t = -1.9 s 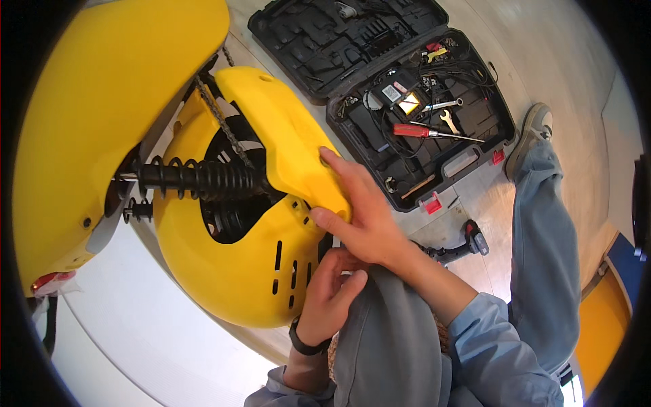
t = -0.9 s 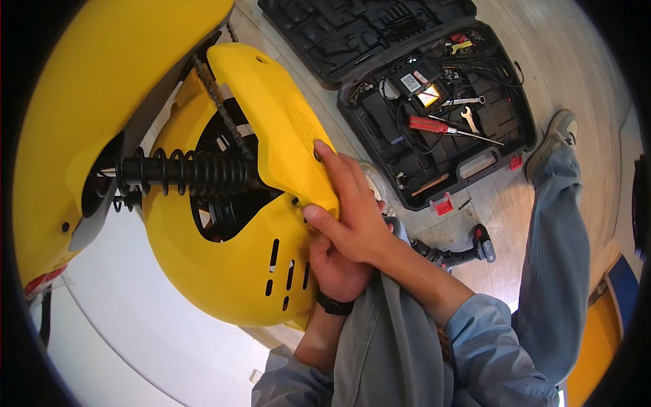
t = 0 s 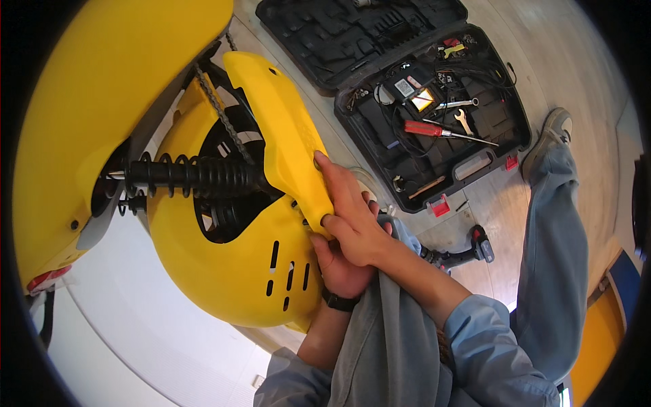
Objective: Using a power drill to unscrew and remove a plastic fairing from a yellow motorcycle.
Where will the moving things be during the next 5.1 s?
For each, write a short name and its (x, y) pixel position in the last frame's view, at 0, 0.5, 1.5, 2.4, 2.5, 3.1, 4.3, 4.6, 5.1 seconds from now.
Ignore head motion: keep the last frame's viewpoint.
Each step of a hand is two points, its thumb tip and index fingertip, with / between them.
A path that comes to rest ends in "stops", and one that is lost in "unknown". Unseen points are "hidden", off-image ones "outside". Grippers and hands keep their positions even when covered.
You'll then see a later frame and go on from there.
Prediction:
yellow plastic chain cover: (282, 134) (269, 133) (281, 135) (280, 133) (280, 133) (278, 133) (271, 138) (269, 138) (282, 135)
left hand: (307, 234)/(343, 195) (300, 232)/(332, 193) (314, 234)/(334, 191) (313, 233)/(332, 187) (313, 233)/(332, 187) (313, 234)/(330, 187) (311, 228)/(328, 186) stops

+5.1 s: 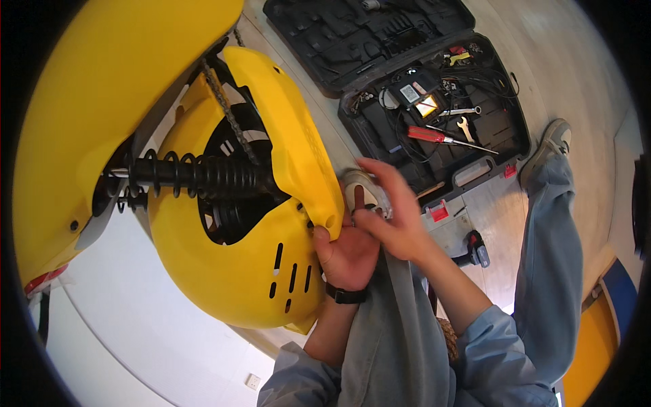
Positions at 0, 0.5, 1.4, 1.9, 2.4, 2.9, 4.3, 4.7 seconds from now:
black and red cordless drill: (473, 252) (452, 262) (486, 226) (445, 219) (442, 214) (448, 206) (433, 203) (433, 202)
left hand: (312, 229)/(330, 189) (301, 223)/(328, 184) (308, 227)/(327, 186) (314, 229)/(334, 187) stops
right hand: (365, 214)/(367, 167) (467, 272)/(463, 261) (486, 266)/(465, 244) (447, 255)/(420, 243) (440, 254)/(415, 243) (442, 249)/(423, 236) stops

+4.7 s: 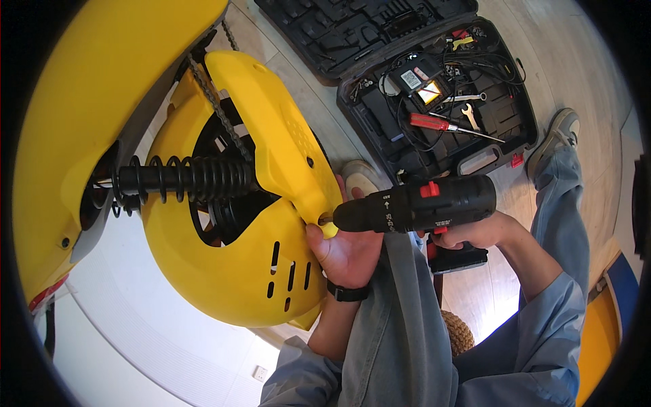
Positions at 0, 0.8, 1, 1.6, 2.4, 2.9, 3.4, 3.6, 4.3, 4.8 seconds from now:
yellow plastic chain cover: (278, 137) (280, 136) (277, 138) (286, 136) (283, 137) (294, 130) (303, 126) (302, 125) (299, 128) (305, 129)
black and red cordless drill: (427, 209) (582, 185) (505, 237) (372, 265) stops
left hand: (307, 227)/(337, 177) (304, 224)/(329, 181) (302, 225)/(329, 181) (308, 229)/(337, 184) (312, 232)/(336, 187) (319, 231)/(333, 187) (326, 227)/(336, 188) stops
right hand: (443, 242)/(422, 232) (487, 228)/(494, 195) (480, 246)/(471, 230) (450, 240)/(449, 233) (375, 48)/(380, 51) (274, 58)/(275, 53) (279, 66)/(278, 60) stops

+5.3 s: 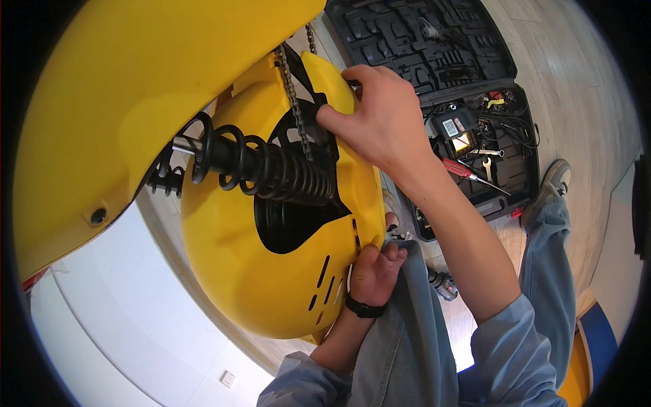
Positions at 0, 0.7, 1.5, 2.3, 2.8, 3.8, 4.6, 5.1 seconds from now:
yellow plastic chain cover: (356, 163) (362, 154) (367, 150) (369, 150) (366, 150) (360, 143) stops
small dark screw: (352, 83) hidden hidden hidden hidden (359, 82) (364, 77) (368, 76)
right hand: (330, 107)/(353, 82) (345, 109)/(371, 79) (353, 107)/(377, 84) (355, 106)/(377, 81) (349, 107)/(374, 81) (365, 92)/(369, 79) (372, 81)/(366, 73) (376, 79)/(370, 72)

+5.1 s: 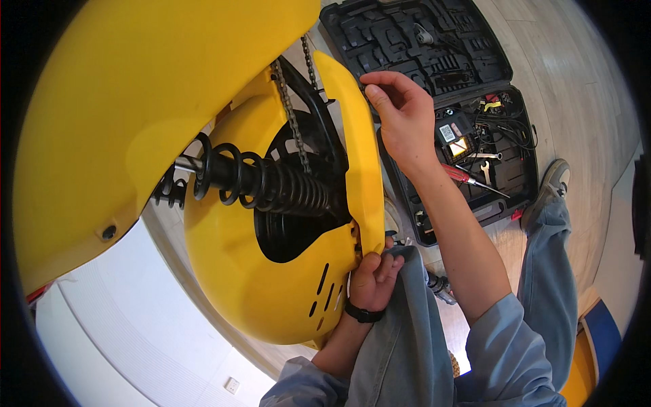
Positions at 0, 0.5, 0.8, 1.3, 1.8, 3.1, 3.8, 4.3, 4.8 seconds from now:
yellow plastic chain cover: (361, 151) (359, 152) (358, 152) (364, 158) (373, 156) (364, 166) (356, 180) (357, 167) (352, 156)
left hand: (367, 258)/(373, 231) (370, 258)/(374, 233) (371, 258)/(375, 235) (369, 257)/(374, 236) (363, 252)/(378, 235) (321, 250)/(368, 220) (345, 257)/(368, 233) (363, 256)/(375, 241) (376, 252)/(380, 237)
right hand: (369, 89)/(364, 82) (367, 95)/(361, 88) (368, 98)/(365, 88) (346, 118)/(368, 90) (365, 117)/(388, 93) (395, 104)/(397, 95) (347, 110)/(376, 86) (339, 108)/(367, 86) (368, 103)/(361, 86)

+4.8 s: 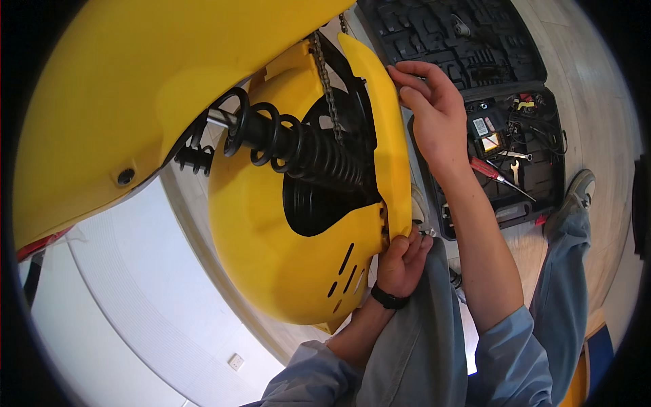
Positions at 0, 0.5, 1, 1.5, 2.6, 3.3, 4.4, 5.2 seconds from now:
yellow plastic chain cover: (388, 137) (396, 152) (397, 147) (393, 143) (393, 133) (380, 133) (374, 143) (378, 140)
left hand: (402, 239)/(407, 224) (404, 236)/(406, 225) (412, 239)/(409, 223) (412, 237)/(409, 225) (416, 236)/(410, 239) (388, 245)/(403, 208) (380, 249)/(395, 211) (385, 246)/(397, 210)
right hand: (408, 86)/(402, 68) (372, 102)/(393, 65) (376, 97)/(394, 67) (369, 83)/(387, 62) (387, 79)/(392, 66) (386, 68)/(387, 63) (371, 64)/(378, 67) (384, 71)/(380, 66)

